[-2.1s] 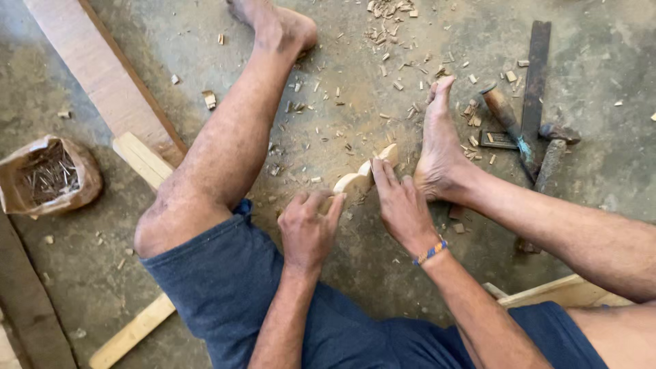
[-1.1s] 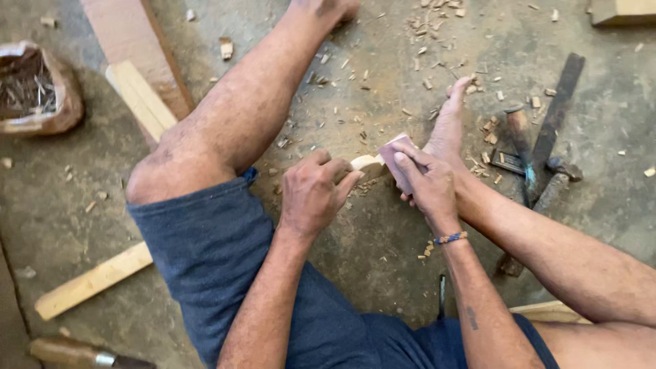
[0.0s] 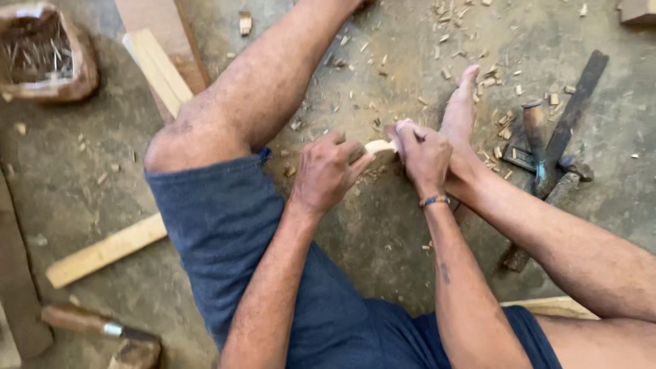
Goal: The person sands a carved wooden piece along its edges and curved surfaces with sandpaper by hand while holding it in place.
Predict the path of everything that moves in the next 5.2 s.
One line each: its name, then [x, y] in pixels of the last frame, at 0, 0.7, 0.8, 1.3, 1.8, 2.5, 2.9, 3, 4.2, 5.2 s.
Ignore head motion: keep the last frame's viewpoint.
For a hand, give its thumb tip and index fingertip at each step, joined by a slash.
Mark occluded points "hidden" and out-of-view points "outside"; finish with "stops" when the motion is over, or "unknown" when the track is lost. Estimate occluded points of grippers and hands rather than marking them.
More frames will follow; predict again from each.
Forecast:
scalloped carved wooden piece: [375, 150] [379, 150] [382, 151] [374, 150] [398, 151] [399, 151] [396, 160] [394, 164] [451, 234] [370, 210]
folded reddish sandpaper: [403, 133] [409, 136] [405, 131] [454, 138] [397, 146] [398, 141] hidden hidden [484, 244] hidden
left hand: [369, 165]/[358, 161] [375, 158]/[363, 152] [371, 164]/[359, 158] [346, 126]/[344, 129] [391, 158]/[379, 166] [390, 165]/[377, 172] [391, 161]/[379, 170] [390, 154]/[377, 163] [434, 256]/[432, 227] [373, 227]/[365, 236]
right hand: [406, 126]/[408, 141] [400, 144]/[398, 138] [397, 136]/[402, 142] [448, 154]/[464, 118] [419, 176]/[393, 136] [413, 181]/[405, 138] [413, 174]/[405, 126] [416, 151]/[403, 112] [487, 209]/[463, 205] [403, 193]/[387, 158]

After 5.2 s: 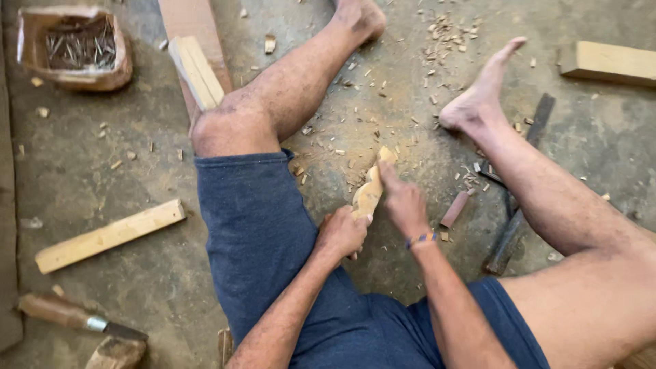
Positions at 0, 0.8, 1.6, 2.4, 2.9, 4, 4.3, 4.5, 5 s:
scalloped carved wooden piece: [367, 200] [362, 150] [360, 158] [369, 152] [376, 147] [375, 149] [379, 150] stops
folded reddish sandpaper: hidden [420, 152] [417, 148] [438, 148] [433, 144] [435, 143] [443, 133] [455, 142] [426, 136]
left hand: [369, 215]/[360, 225] [359, 163]/[341, 154] [353, 172]/[335, 159] [372, 161]/[342, 143] [376, 157]/[351, 142] [375, 159]/[348, 147] [376, 161]/[347, 146] [374, 156]/[346, 142] [382, 158]/[356, 144]
right hand: [395, 190]/[381, 157] [421, 148]/[426, 136] [418, 147]/[420, 144] [436, 148]/[441, 137] [426, 139]/[457, 112] [432, 145]/[458, 121] [443, 129]/[459, 115] [459, 138]/[459, 130] [417, 137]/[415, 132]

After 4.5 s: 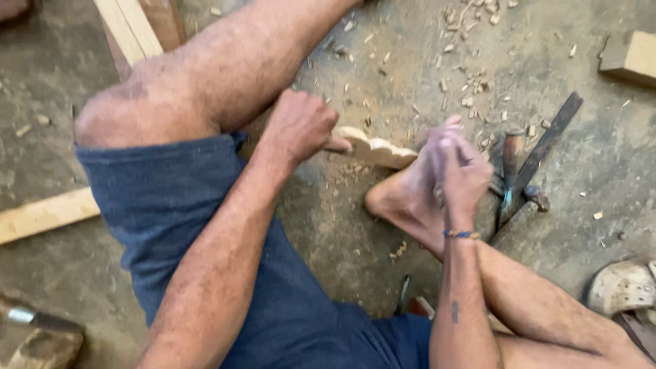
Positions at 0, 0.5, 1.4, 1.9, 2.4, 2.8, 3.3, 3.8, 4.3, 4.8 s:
scalloped carved wooden piece: [354, 142] [357, 145] [353, 140] [350, 141] [354, 146] [370, 172] [372, 173] [369, 175] [366, 177] [367, 183]
folded reddish sandpaper: [440, 149] [409, 137] [406, 131] [412, 151] [469, 170] [476, 173] [429, 175] [462, 184] [440, 176] [442, 177]
left hand: [346, 154]/[316, 130] [354, 158]/[327, 135] [348, 153]/[321, 128] [346, 158]/[317, 135] [350, 159]/[311, 137] [360, 177]/[318, 161] [367, 185]/[331, 158] [359, 186]/[319, 165] [360, 191]/[317, 168] [360, 197]/[321, 175]
right hand: [446, 145]/[447, 134] [399, 137]/[398, 130] [402, 150]/[456, 127] [408, 138]/[441, 111] [464, 170]/[481, 154] [476, 193]/[486, 163] [432, 204]/[427, 164] [441, 209]/[455, 177] [427, 209]/[439, 160] [435, 208]/[446, 165]

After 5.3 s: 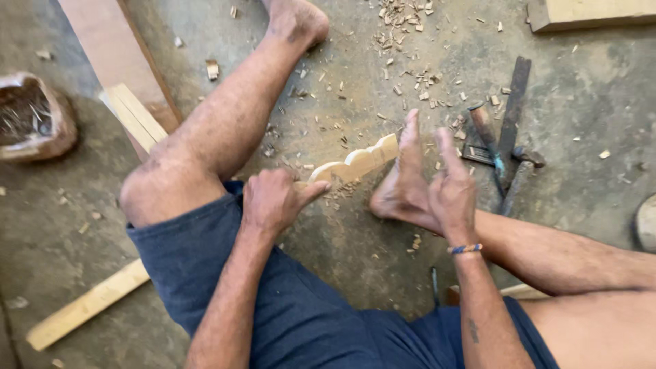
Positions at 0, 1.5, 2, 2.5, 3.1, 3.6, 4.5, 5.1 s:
folded reddish sandpaper: [441, 141] [347, 164] [348, 164] [350, 163] [348, 168] [358, 165] [349, 150] [350, 159]
left hand: [328, 188]/[288, 192] [325, 196]/[307, 191] [324, 196]/[310, 191] [322, 194]/[301, 185] [321, 196]/[297, 184] [322, 194]/[293, 185] [323, 189]/[299, 179] [323, 188]/[293, 180]
right hand: [439, 166]/[442, 126] [359, 178]/[339, 161] [363, 158]/[347, 142] [362, 163]/[345, 139] [371, 188]/[349, 162] [362, 162]/[361, 150] [345, 157]/[344, 159] [351, 154]/[353, 155]

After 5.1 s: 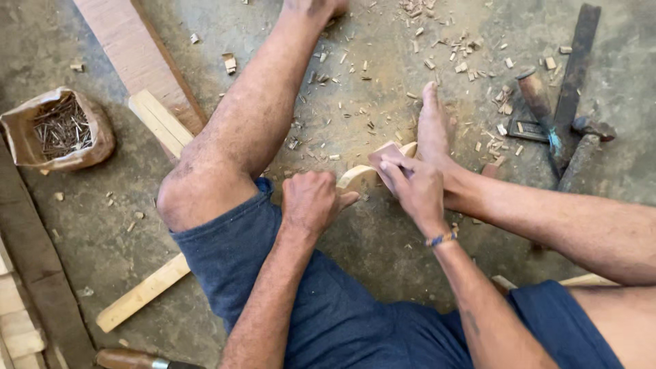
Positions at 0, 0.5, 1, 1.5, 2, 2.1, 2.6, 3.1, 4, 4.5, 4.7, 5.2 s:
scalloped carved wooden piece: [357, 175] [359, 180] [359, 175] [358, 175] [393, 194] [409, 187] [440, 256] [422, 219] [415, 186] [418, 184] [418, 185] [423, 187]
folded reddish sandpaper: [387, 162] [369, 169] [371, 157] [364, 161] [491, 182] [484, 186] [468, 250] [458, 191] [405, 145] [414, 126] [420, 154] [415, 140]
left hand: [358, 198]/[327, 190] [356, 202]/[333, 187] [358, 199]/[337, 186] [362, 196]/[341, 196] [380, 207]/[369, 183] [384, 211]/[374, 185] [425, 281]/[430, 241] [415, 249]/[411, 217] [415, 201]/[408, 203] [418, 196]/[420, 209] [419, 199]/[416, 203] [425, 203]/[423, 213]
right hand: [387, 157]/[390, 157] [377, 158]/[376, 156] [371, 159]/[377, 161] [362, 172]/[366, 178] [478, 190]/[468, 174] [471, 182]/[460, 177] [457, 223]/[438, 211] [447, 185]/[486, 153] [403, 156]/[406, 142] [418, 132]/[419, 128] [419, 161]/[418, 147] [415, 143]/[416, 132]

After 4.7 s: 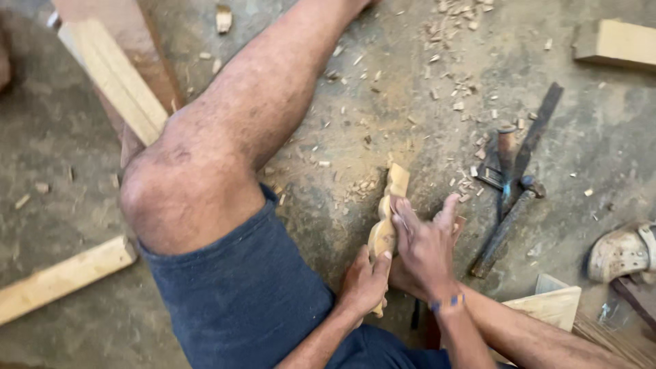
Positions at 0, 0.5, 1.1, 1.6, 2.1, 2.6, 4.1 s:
scalloped carved wooden piece: [384, 235] [387, 237] [390, 241] [387, 232] [387, 230] [387, 238] [377, 223]
folded reddish sandpaper: [397, 206] [399, 192] [404, 205] [404, 212] [401, 196] [397, 177] [391, 201]
left hand: [387, 254]/[374, 249] [389, 258]/[377, 260] [392, 262]/[379, 261] [389, 251]/[378, 253] [377, 235]/[384, 251] [373, 233]/[385, 249] [367, 264]/[358, 244]
right hand: [397, 215]/[395, 197] [400, 198]/[400, 183] [404, 221]/[407, 207] [406, 224]/[406, 210] [394, 215]/[396, 191] [399, 181]/[400, 174] [389, 213]/[390, 196]

